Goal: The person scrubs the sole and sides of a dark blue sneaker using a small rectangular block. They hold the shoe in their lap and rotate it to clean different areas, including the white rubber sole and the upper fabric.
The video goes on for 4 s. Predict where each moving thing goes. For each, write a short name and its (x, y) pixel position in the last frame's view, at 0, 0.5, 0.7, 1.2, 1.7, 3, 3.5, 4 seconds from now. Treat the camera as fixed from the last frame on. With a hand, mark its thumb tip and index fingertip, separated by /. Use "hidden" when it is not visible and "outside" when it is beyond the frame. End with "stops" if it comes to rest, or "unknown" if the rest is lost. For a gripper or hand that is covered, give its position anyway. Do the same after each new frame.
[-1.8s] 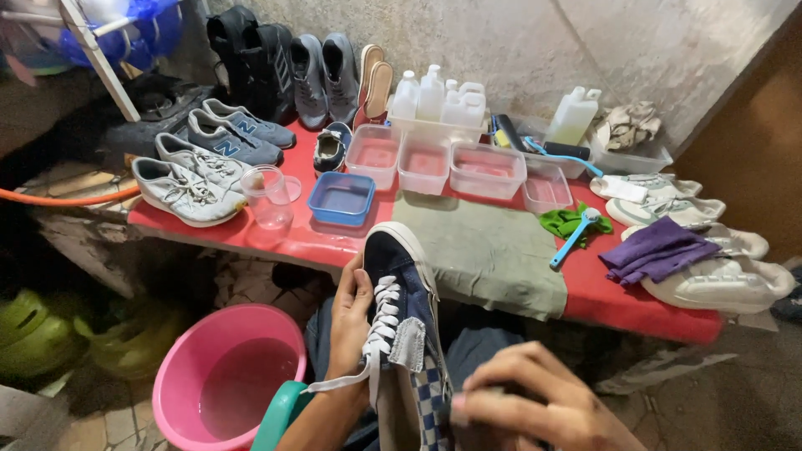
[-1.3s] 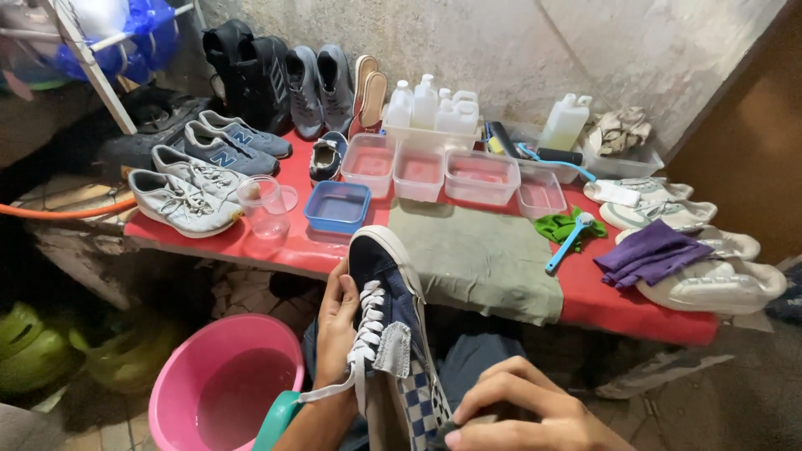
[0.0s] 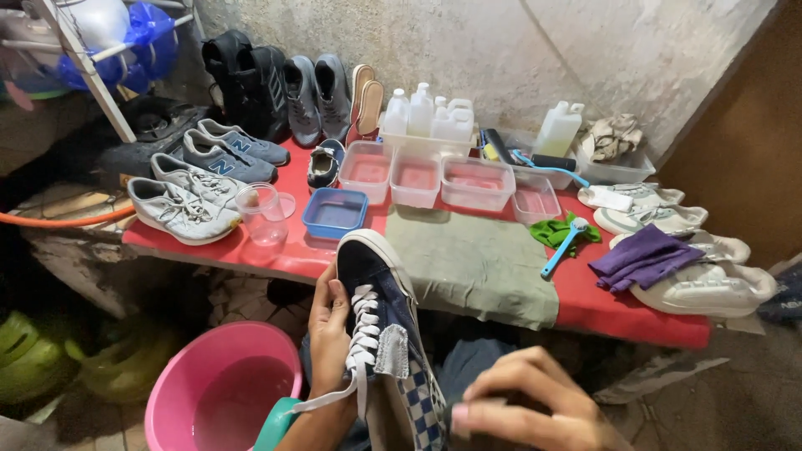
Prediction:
dark blue checkered sneaker with white laces: (388, 347) (394, 347) (397, 349) (411, 357) (414, 361) stops
small rectangular scrubbing brush: (484, 423) (489, 385) (476, 422) (470, 439) (461, 442) hidden hidden hidden
left hand: (335, 281)/(344, 258) (338, 281)/(349, 260) (345, 285)/(351, 263) (370, 285)/(375, 255) (374, 285)/(384, 257) (378, 287)/(389, 258) stops
right hand: (469, 441)/(453, 413) (489, 390)/(465, 366) (477, 431)/(447, 398) (470, 445)/(446, 420) outside/(435, 424) outside/(437, 442) outside outside/(424, 450)

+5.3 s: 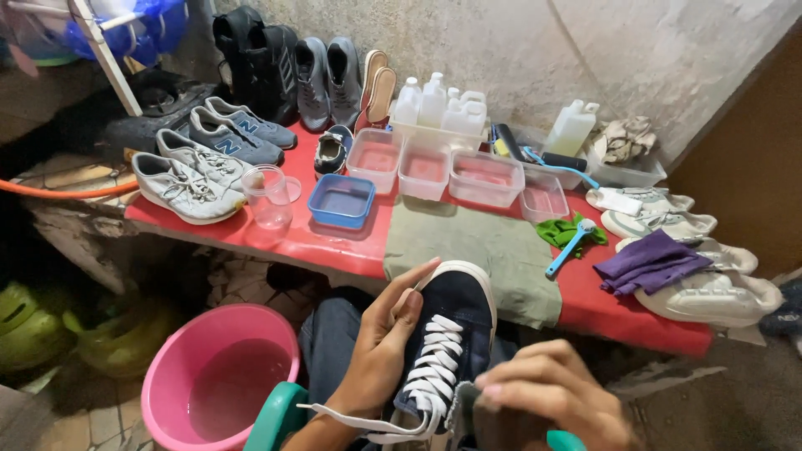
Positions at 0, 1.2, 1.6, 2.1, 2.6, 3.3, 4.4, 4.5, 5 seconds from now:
small rectangular scrubbing brush: (495, 417) (535, 357) (517, 391) (505, 430) (512, 413) (520, 371) (510, 383) (497, 426) (531, 347)
left hand: (419, 295)/(440, 264) (429, 306)/(451, 274) (432, 308)/(454, 278) (412, 288)/(428, 262) (412, 285)/(427, 261) (422, 294)/(437, 263) (421, 297)/(437, 264) (423, 299)/(440, 267) (425, 301)/(433, 262)
right hand: (517, 445)/(488, 391) (520, 357)/(523, 326) (490, 416)/(498, 355) outside/(478, 398) (513, 435)/(490, 382) (504, 377)/(499, 338) (497, 391)/(492, 352) outside/(469, 394) (509, 359)/(509, 319)

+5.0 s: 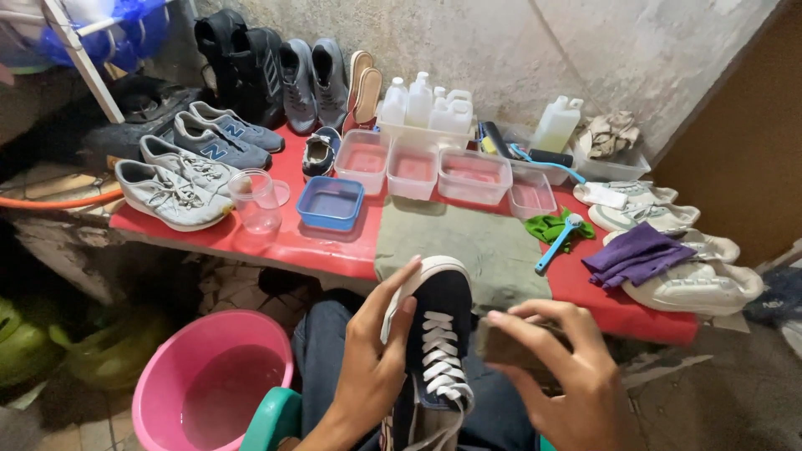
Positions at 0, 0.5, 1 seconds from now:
dark blue checkered sneaker with white laces: (434, 366) (396, 342) (395, 344)
small rectangular scrubbing brush: (516, 343) (482, 334) (439, 340)
left hand: (411, 302)/(418, 262) (325, 280)/(329, 272) (329, 281)/(338, 280)
right hand: (495, 356)/(494, 317) (505, 306)/(461, 289) (441, 348)/(407, 328)

